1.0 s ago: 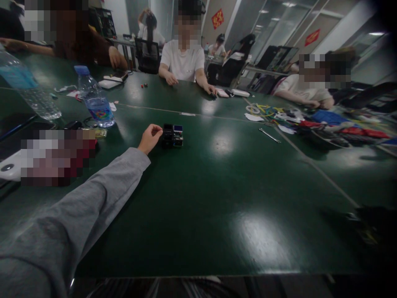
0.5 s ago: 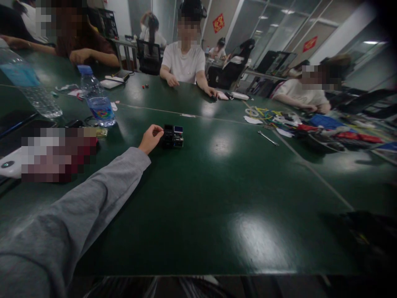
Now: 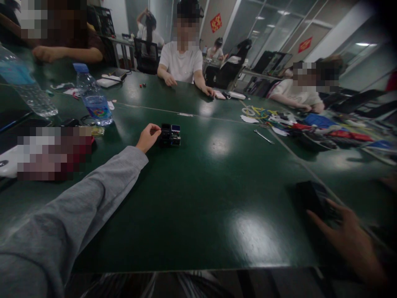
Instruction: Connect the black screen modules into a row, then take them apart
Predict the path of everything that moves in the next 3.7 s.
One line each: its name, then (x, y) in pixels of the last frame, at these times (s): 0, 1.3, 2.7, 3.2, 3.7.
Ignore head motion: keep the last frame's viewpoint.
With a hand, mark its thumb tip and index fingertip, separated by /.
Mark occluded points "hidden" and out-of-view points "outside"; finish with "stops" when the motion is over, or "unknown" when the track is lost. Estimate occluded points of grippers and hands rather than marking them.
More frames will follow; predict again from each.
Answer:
black screen module: (318, 203) (194, 136) stops
small silver-edged screen module: (176, 135) (176, 135) (187, 157) (246, 178) (344, 212)
right hand: (300, 208)/(318, 190) (180, 158)/(181, 139) (190, 169)/(185, 151) unknown

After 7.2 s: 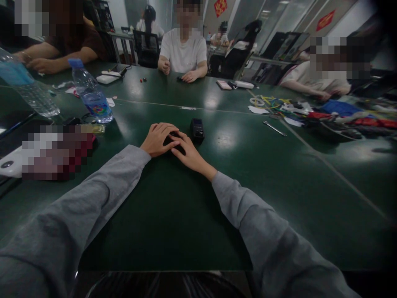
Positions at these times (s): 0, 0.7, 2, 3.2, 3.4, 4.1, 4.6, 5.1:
left hand: (177, 141)/(177, 130) (172, 133)/(174, 125) (167, 129)/(168, 128) (171, 131)/(172, 130) (170, 130)/(173, 132) (171, 125)/(174, 128) (178, 135)/(176, 127) (179, 142)/(175, 124)
right hand: (171, 150)/(168, 136) (173, 149)/(173, 134) (173, 150)/(177, 134) (180, 141)/(183, 130) (180, 141)/(182, 131) (179, 143)/(179, 134) (182, 140)/(182, 134) (183, 140)/(183, 133)

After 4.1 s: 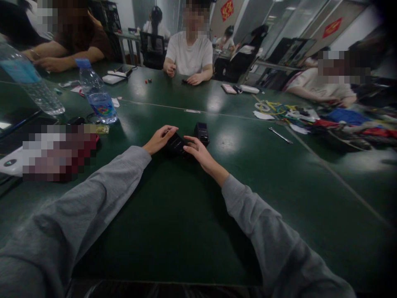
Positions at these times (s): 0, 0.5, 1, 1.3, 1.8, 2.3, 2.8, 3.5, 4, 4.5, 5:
black screen module: (177, 144) (182, 139) (184, 139) (185, 139) (185, 140) (184, 140) (184, 141) (183, 140) (184, 139) stops
left hand: (176, 128)/(178, 131) (183, 139)/(181, 130) (183, 146)/(180, 127) (182, 144)/(179, 128) (181, 144)/(179, 129) (181, 142)/(180, 128) (181, 142)/(179, 128) (182, 145)/(180, 129) (182, 142)/(179, 129) (181, 143)/(178, 129) (182, 139)/(177, 129)

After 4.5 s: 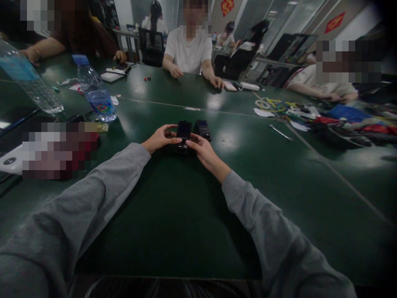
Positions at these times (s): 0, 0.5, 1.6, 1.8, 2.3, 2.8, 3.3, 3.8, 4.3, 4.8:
black screen module: (202, 131) (202, 131) (202, 131) (202, 131) (202, 131) (202, 131) (202, 131) (191, 130) stops
left hand: (181, 141)/(177, 126) (182, 136)/(176, 127) (177, 131)/(176, 125) (179, 134)/(184, 130) (179, 135)/(184, 133) (181, 135)/(184, 133) (184, 147)/(183, 131) stops
right hand: (187, 142)/(187, 133) (186, 140)/(188, 131) (183, 142)/(186, 129) (184, 141)/(185, 129) (185, 140)/(184, 129) (185, 141)/(184, 131) (207, 134)/(203, 126) (195, 139)/(188, 130) stops

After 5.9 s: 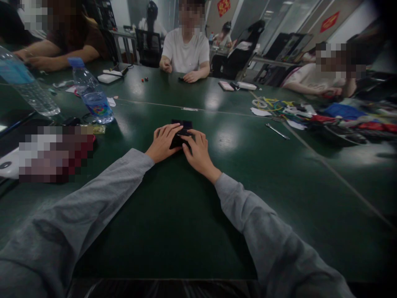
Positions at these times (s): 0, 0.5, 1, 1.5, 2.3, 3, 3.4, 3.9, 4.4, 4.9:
black screen module: (176, 132) (176, 132) (176, 132) (176, 132) (176, 131) (176, 129) (177, 124) (177, 122) (178, 125) (179, 136)
black screen module: (187, 132) (187, 132) (187, 132) (188, 133) (188, 132) (189, 130) (192, 125) (192, 122) (194, 125) (195, 138)
left hand: (180, 147)/(183, 127) (179, 146)/(186, 131) (181, 142)/(173, 123) (180, 144)/(175, 126) (180, 145)/(176, 126) (180, 144)/(176, 124) (181, 143)/(176, 122) (182, 144)/(177, 123) (184, 146)/(177, 125) (184, 158)/(177, 136)
right hand: (185, 145)/(181, 137) (184, 145)/(181, 135) (187, 141)/(194, 127) (186, 142)/(191, 130) (188, 144)/(191, 129) (191, 143)/(193, 128) (194, 142)/(198, 126) (195, 144)/(200, 125) (198, 145)/(202, 128) (199, 157)/(205, 140)

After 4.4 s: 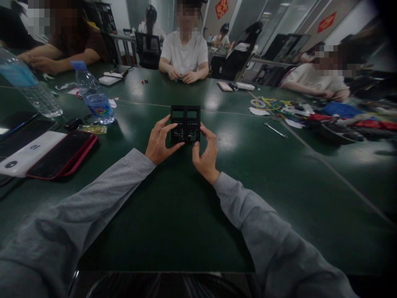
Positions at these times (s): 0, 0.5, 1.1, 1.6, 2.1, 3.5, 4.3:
black screen module: (178, 124) (179, 135) (176, 133) (177, 131) (173, 126) (176, 127) (158, 121)
black screen module: (193, 124) (194, 136) (193, 134) (194, 131) (190, 127) (190, 126) (204, 123)
left hand: (183, 145)/(176, 124) (184, 155)/(177, 135) (183, 153)/(179, 135) (182, 152)/(178, 136) (179, 148)/(178, 133) (177, 146)/(176, 142) (162, 137)/(160, 132)
right hand: (197, 143)/(201, 126) (198, 154)/(204, 138) (189, 155)/(196, 137) (191, 151)/(193, 136) (184, 147)/(188, 130) (187, 147)/(187, 143) (202, 138)/(203, 135)

